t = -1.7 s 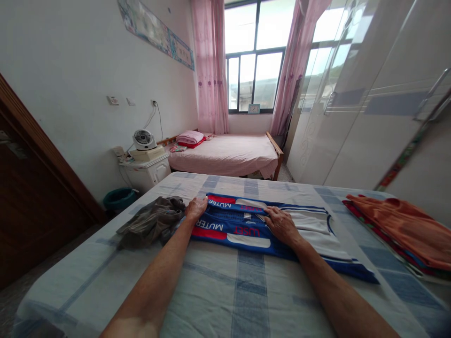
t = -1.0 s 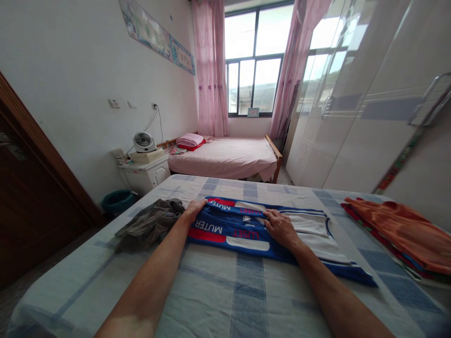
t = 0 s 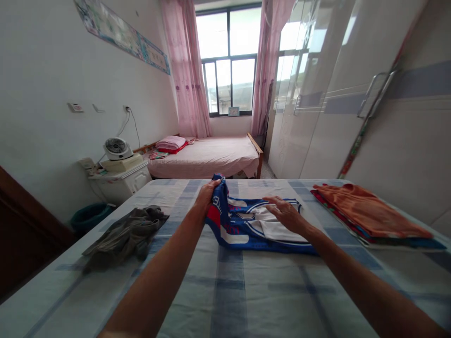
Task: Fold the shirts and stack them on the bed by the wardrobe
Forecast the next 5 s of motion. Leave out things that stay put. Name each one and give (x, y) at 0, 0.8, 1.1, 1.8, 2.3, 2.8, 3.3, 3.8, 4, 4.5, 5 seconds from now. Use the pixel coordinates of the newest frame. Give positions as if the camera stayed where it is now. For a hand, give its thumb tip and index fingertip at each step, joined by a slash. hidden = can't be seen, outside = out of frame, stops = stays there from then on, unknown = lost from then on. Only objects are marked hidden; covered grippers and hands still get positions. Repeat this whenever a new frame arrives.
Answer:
blue sleeveless jersey: (250, 225) (275, 225) (278, 225) (280, 220) (271, 224) (267, 224) (271, 223) (284, 222) (283, 229) (263, 191) (252, 205)
left hand: (215, 183)/(218, 187) (244, 211)/(247, 205) (266, 232)/(263, 216) (271, 242)/(261, 213) unknown
right hand: (267, 205)/(261, 200) (286, 216)/(282, 213) (300, 218)/(292, 209) (255, 220)/(252, 210) (276, 217)/(278, 204) (278, 223)/(277, 214) (279, 220)/(277, 212) (262, 217)/(268, 200) (276, 206)/(278, 204) (281, 160)/(278, 159) (287, 208)/(283, 207)

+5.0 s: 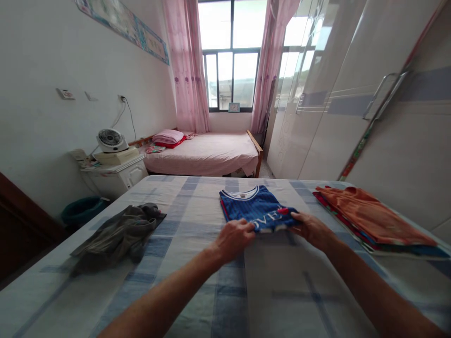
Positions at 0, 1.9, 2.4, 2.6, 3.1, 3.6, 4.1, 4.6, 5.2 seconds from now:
blue sleeveless jersey: (256, 207) hidden (374, 204) (372, 211) (370, 210) (377, 218) stops
left hand: (252, 235)/(250, 238) (238, 232)/(245, 234) (238, 232)/(246, 235) (238, 234)/(246, 236) (237, 235)/(246, 237) (233, 231)/(241, 233) (173, 212)/(168, 205) (168, 214)/(165, 206) (171, 202)/(173, 196)

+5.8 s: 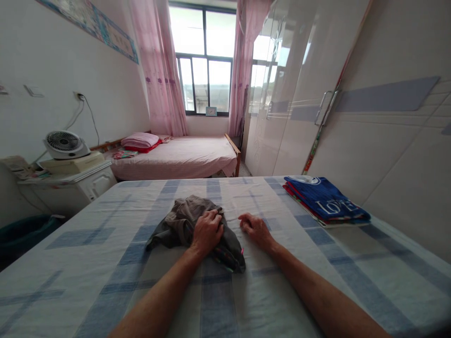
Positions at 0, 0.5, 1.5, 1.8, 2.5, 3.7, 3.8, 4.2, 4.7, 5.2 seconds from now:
right hand: (246, 224)/(238, 221) (236, 233)/(233, 226) (236, 234)/(230, 231) stops

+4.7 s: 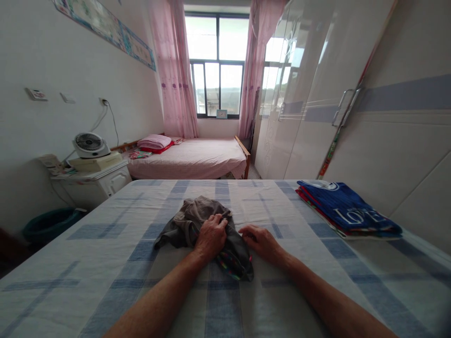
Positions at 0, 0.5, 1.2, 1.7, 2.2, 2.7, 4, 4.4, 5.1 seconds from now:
dark gray T-shirt: (199, 233) (200, 233) (206, 233) (224, 225) (217, 224) (231, 227) (241, 209) (235, 230) (236, 233)
left hand: (222, 230)/(228, 222) (223, 230)/(228, 223) (221, 228)/(227, 223) (207, 217)/(206, 214) (205, 220)/(207, 219) (184, 204)/(189, 204) (172, 187)/(177, 188) (196, 224)/(194, 218) (179, 213)/(182, 217)
right hand: (246, 239)/(239, 235) (244, 240)/(239, 236) (252, 232)/(249, 233) (266, 218)/(263, 218) (247, 236)/(244, 233) (276, 213)/(273, 210) (300, 201)/(298, 197) (275, 216)/(274, 216) (290, 201)/(281, 209)

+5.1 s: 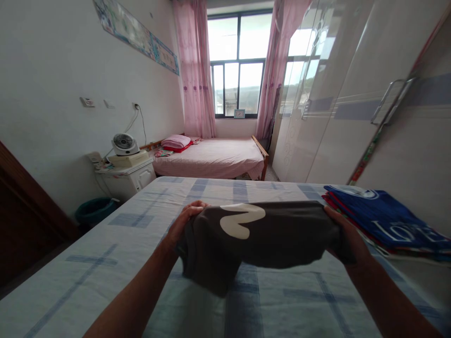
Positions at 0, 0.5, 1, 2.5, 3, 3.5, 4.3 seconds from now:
dark gray T-shirt: (257, 237) (239, 221) (241, 222) (244, 224) (247, 226) (247, 221) (238, 225)
left hand: (201, 210)/(205, 215) (198, 205)/(199, 205) (211, 247)/(231, 237) unknown
right hand: (319, 208)/(308, 216) (297, 220)/(294, 215) (287, 228)/(281, 221) (332, 210)/(333, 201) (327, 212)/(329, 201) (316, 215)/(320, 205) (312, 205)/(315, 189)

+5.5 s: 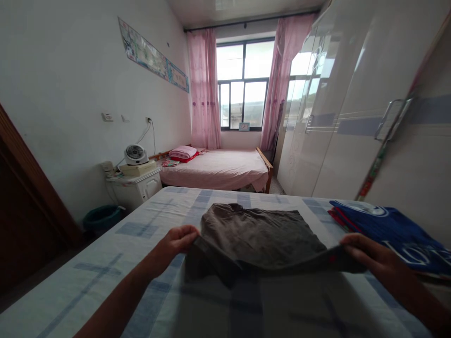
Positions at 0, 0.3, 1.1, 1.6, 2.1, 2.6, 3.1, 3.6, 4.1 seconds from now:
left hand: (198, 234)/(199, 240) (204, 236)/(201, 226) (209, 244)/(212, 239) (207, 244)/(210, 235) (203, 258)/(212, 241) (203, 260)/(211, 245) (228, 261)/(236, 248) (222, 215)/(222, 210) (213, 208)/(212, 202)
right hand: (345, 248)/(340, 246) (325, 241)/(323, 236) (320, 257)/(311, 249) (330, 251)/(321, 245) (343, 272)/(331, 265) (340, 270)/(330, 264) (301, 261)/(292, 246) (275, 220)/(271, 210) (292, 214)/(291, 208)

